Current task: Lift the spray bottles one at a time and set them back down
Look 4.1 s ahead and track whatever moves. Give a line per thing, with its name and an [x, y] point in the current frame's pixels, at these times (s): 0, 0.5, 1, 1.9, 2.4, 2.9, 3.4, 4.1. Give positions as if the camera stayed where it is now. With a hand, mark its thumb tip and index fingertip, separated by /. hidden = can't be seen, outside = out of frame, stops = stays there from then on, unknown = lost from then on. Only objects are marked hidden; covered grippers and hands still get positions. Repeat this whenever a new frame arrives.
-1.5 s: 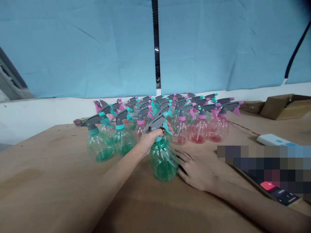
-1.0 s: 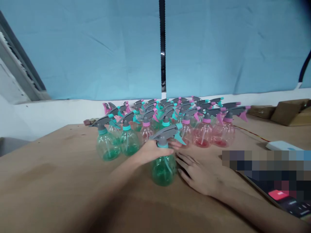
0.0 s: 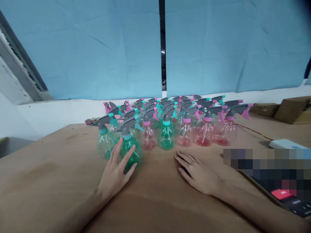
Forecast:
green spray bottle: [129, 147] [129, 140] [128, 137] [129, 135] stops
left hand: [133, 162]/[135, 146] [132, 155]/[132, 139] [130, 150]/[132, 136] [168, 180]/[168, 159] [171, 177]/[170, 157] unknown
right hand: [180, 168]/[175, 158] [180, 168]/[174, 158] [180, 168]/[174, 158] [180, 168]/[173, 157] [179, 171]/[172, 158] [179, 170]/[172, 158] [180, 169]/[173, 162] [180, 169]/[173, 165]

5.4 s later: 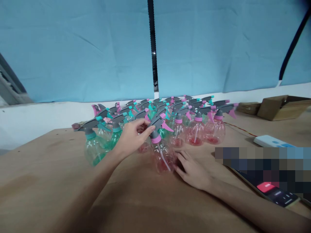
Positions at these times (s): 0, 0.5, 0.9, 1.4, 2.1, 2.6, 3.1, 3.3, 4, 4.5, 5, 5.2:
pink spray bottle: [161, 149] [161, 153] [161, 155] [162, 156] [161, 156] [162, 157] [150, 157] [144, 153] [140, 141] [141, 136] stops
left hand: [154, 127]/[151, 132] [163, 136]/[162, 130] [161, 138]/[167, 131] [163, 140]/[172, 131] [162, 139]/[171, 129] [164, 140]/[171, 135] [157, 147]/[158, 143] [151, 152]/[145, 138] [141, 150]/[134, 133] [141, 146]/[145, 134] [142, 147]/[147, 136] [147, 152]/[155, 142]
right hand: [177, 166]/[170, 154] [176, 168]/[170, 157] [176, 170]/[169, 159] stops

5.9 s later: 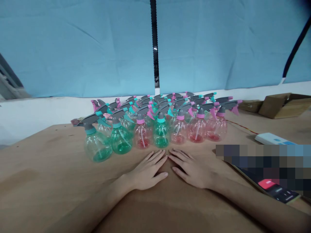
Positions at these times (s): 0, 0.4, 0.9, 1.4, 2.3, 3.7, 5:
green spray bottle: hidden hidden hidden hidden [155, 66] [163, 150] [160, 152]
right hand: [173, 168]/[168, 155] [173, 170]/[167, 156] [175, 167]/[168, 163] [175, 166]/[168, 163] [175, 167]/[168, 164] [177, 165]/[172, 159] [176, 165]/[168, 156]

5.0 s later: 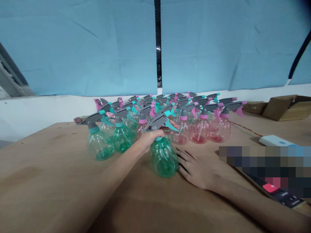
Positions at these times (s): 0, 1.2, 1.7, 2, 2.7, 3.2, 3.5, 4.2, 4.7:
green spray bottle: [163, 151] [163, 151] [163, 153] [165, 147] [167, 137] [166, 133] [166, 132] stops
right hand: [178, 166]/[170, 157] [178, 166]/[171, 156] [178, 166]/[171, 156] [183, 158]/[176, 153] [181, 159]/[176, 146] [179, 163]/[172, 149] [179, 164]/[172, 152] [178, 164]/[171, 154] [177, 166]/[169, 156]

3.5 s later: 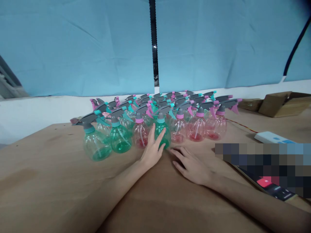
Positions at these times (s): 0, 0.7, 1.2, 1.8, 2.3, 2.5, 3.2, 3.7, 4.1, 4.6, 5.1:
pale green spray bottle: hidden hidden hidden hidden hidden hidden [178, 97] [168, 82] [163, 149] [164, 148] [161, 150]
left hand: [163, 143]/[166, 129] [166, 158]/[171, 142] [165, 175]/[166, 156] [165, 175]/[165, 156] [167, 123]/[170, 121] [176, 90]/[181, 90] [178, 87]/[181, 85] [155, 42]/[156, 38] [157, 122]/[157, 122] [160, 131]/[157, 124] [159, 131]/[168, 125]

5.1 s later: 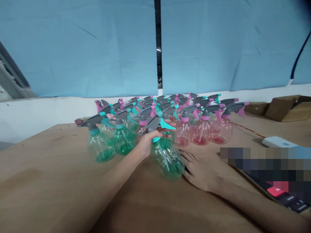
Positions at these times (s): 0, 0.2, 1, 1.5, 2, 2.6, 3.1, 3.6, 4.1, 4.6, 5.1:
pale green spray bottle: [166, 153] [166, 154] [166, 154] [166, 153] [167, 154] [172, 154] [185, 142] [187, 135] [184, 129] stops
left hand: [164, 134]/[173, 128] [165, 135]/[174, 128] [165, 135]/[172, 128] [165, 136]/[173, 128] [164, 136]/[171, 132] [183, 144]/[181, 141] [183, 152]/[178, 133] [179, 158]/[185, 139] [182, 163]/[186, 148] [181, 170]/[181, 156] [162, 178]/[166, 163]
right hand: [181, 168]/[173, 157] [181, 168]/[173, 156] [181, 169]/[173, 156] [182, 168]/[174, 157] [182, 169]/[173, 157] [189, 164]/[179, 153] [200, 152]/[195, 143] [192, 151]/[185, 137] [192, 153]/[184, 138] [186, 163]/[181, 153] [177, 178]/[169, 162]

